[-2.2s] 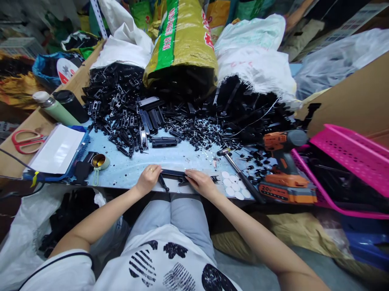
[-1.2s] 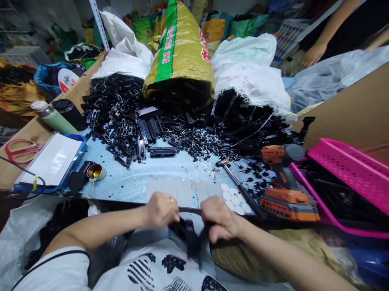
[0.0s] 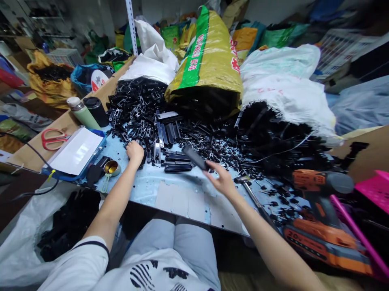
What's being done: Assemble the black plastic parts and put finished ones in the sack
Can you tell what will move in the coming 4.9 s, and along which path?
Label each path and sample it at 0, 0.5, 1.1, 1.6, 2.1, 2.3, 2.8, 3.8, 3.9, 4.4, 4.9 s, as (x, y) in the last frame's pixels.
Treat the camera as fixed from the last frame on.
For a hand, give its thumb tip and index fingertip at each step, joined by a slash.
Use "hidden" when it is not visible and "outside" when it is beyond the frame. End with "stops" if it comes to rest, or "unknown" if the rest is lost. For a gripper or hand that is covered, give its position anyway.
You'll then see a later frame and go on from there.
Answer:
black plastic stand base: (196, 158) (191, 189) (196, 186) (194, 197) (189, 196) (189, 197) (187, 197) (193, 197) (193, 197) (182, 193) (186, 195)
black slotted plastic bracket: (142, 160) (182, 175) (189, 177) hidden hidden hidden hidden hidden hidden hidden hidden
black plastic support arm: hidden hidden hidden hidden (277, 154) (230, 185) (206, 218) (218, 212) (218, 212) (218, 212) (199, 210)
left hand: (139, 145)/(135, 143) (181, 181)/(181, 172) (185, 184)/(189, 173) (180, 191)/(187, 180) (185, 196)/(189, 182) (186, 176)/(186, 167) (192, 193)/(196, 186) (217, 174)/(218, 173) (212, 170)/(214, 171) (167, 186)/(170, 184) (167, 191)/(176, 190)
right hand: (207, 172)/(207, 162) (189, 179)/(185, 169) (194, 190)/(193, 173) (237, 164)/(240, 156) (278, 155)/(276, 152) (244, 188)/(243, 183) (205, 219)/(204, 211) (227, 177)/(226, 174) (228, 174)/(227, 171) (209, 197)/(207, 197) (199, 201)/(196, 194)

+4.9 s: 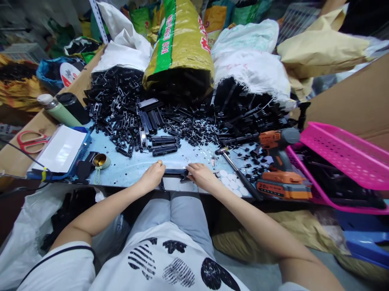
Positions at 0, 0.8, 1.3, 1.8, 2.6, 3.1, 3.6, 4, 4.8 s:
black plastic stand base: (174, 172) (173, 175) (179, 174) (181, 207) (164, 157) (155, 153) stops
black plastic support arm: (185, 179) (205, 181) (192, 180) (198, 211) hidden hidden hidden hidden hidden
black plastic stand base: hidden hidden hidden hidden hidden (175, 101) (185, 167) (181, 174) (182, 166)
black slotted plastic bracket: hidden hidden hidden hidden hidden hidden (126, 130) (169, 175) (173, 167)
left hand: (157, 171)/(165, 168) (168, 181)/(164, 183) (176, 184)/(176, 172) (177, 193)/(172, 197) (165, 161)/(167, 156) (132, 124)/(130, 122) (132, 129)/(132, 128) (167, 174)/(166, 173) (171, 172)/(173, 162)
right hand: (185, 173)/(182, 169) (168, 176)/(159, 168) (188, 180)/(191, 168) (208, 208)/(203, 203) (172, 117)/(172, 113) (178, 104)/(178, 106) (192, 169)/(188, 162) (180, 177)/(177, 167) (177, 172)/(174, 159)

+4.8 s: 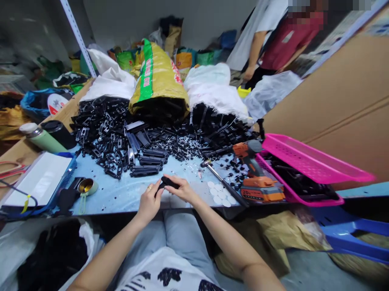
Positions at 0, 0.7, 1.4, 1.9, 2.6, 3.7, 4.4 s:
black plastic stand base: (170, 183) (165, 182) (162, 194) (161, 190) (151, 194) (164, 191) (161, 192)
black plastic support arm: hidden hidden hidden (214, 152) (175, 193) (185, 190) (185, 190)
left hand: (160, 190)/(162, 180) (157, 184)/(158, 172) (151, 190)/(150, 180) (158, 191)/(161, 184) (172, 205)/(167, 189) (172, 165)/(172, 165) (144, 187)/(145, 187)
right hand: (166, 189)/(163, 176) (163, 186)/(162, 171) (164, 184)/(161, 176) (208, 151)/(210, 149) (178, 200)/(181, 196) (192, 163)/(192, 160) (176, 178)/(177, 179)

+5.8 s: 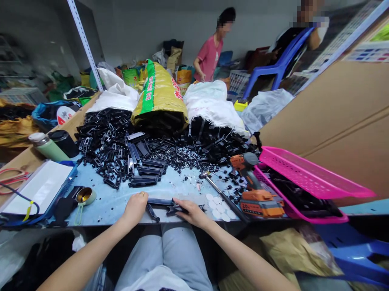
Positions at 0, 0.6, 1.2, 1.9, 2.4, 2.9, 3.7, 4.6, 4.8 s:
black plastic stand base: (160, 202) (161, 206) (161, 205) (157, 203) (157, 204) (164, 230) (147, 195) (149, 189) (149, 189)
black plastic support arm: (181, 210) (191, 212) (191, 212) (178, 207) (177, 205) (178, 234) hidden hidden hidden
black plastic stand base: hidden hidden hidden hidden hidden hidden hidden (172, 145) (173, 156)
left hand: (144, 199)/(146, 201) (155, 213)/(151, 218) (149, 212)/(146, 216) (173, 215)/(170, 201) (172, 212)/(169, 200) (157, 218)/(154, 222) (157, 199)/(151, 182) (120, 157)/(119, 155) (121, 156)/(120, 156)
right hand: (179, 213)/(174, 199) (148, 207)/(143, 198) (147, 207)/(143, 198) (178, 212)/(172, 200) (180, 210)/(172, 201) (183, 241)/(187, 225) (160, 163)/(163, 160) (172, 143)/(172, 146) (173, 161)/(172, 157)

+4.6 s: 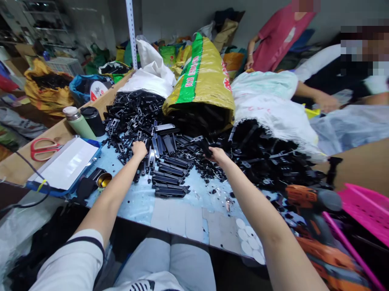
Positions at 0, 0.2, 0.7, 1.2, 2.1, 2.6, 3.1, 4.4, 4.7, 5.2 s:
black plastic stand base: (206, 148) (206, 164) (207, 212) (202, 203) (196, 221) (194, 221) (191, 219) (182, 206) (180, 211) (168, 212)
black slotted plastic bracket: hidden hidden (139, 139) (183, 200) (188, 213) (192, 214) hidden hidden hidden hidden
black plastic support arm: hidden hidden hidden hidden hidden hidden hidden (214, 229) (223, 262) (241, 269)
left hand: (144, 148)/(143, 145) (144, 147)/(143, 147) (144, 141)/(140, 136) (181, 204)/(183, 198) (187, 219)/(190, 205) (188, 220)/(195, 210) (183, 218)/(190, 214) (179, 213)/(186, 209) (182, 218)/(187, 211) (192, 235)/(188, 216)
right hand: (207, 145)/(205, 149) (206, 170)/(204, 164) (207, 220)/(216, 205) (205, 207)/(200, 196) (199, 217)/(191, 199) (193, 226)/(190, 206) unknown

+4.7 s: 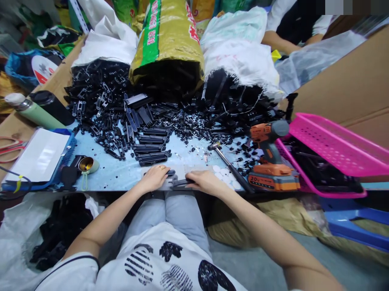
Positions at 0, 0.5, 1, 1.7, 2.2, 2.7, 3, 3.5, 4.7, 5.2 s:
black plastic stand base: (167, 173) (155, 176) (179, 174) (170, 172) (169, 173) (169, 175) (168, 176) (177, 191) (155, 177) (155, 177)
black plastic support arm: (182, 184) (188, 180) (195, 188) (195, 188) (195, 188) (195, 188) (195, 188) (189, 200) hidden hidden
left hand: (167, 176)/(171, 170) (176, 186)/(172, 174) (197, 151)/(197, 149) (149, 171)/(156, 170) (157, 173)/(157, 168) (164, 183)/(160, 184) (166, 181)/(162, 179) (181, 190)/(170, 187) (171, 148)/(161, 139) (180, 148)/(169, 135)
right hand: (186, 182)/(188, 178) (183, 183)/(187, 179) (205, 153)/(203, 151) (189, 159)/(190, 160) (175, 175)/(175, 168) (159, 178)/(154, 170) (172, 184)/(167, 170) (196, 195)/(202, 191) unknown

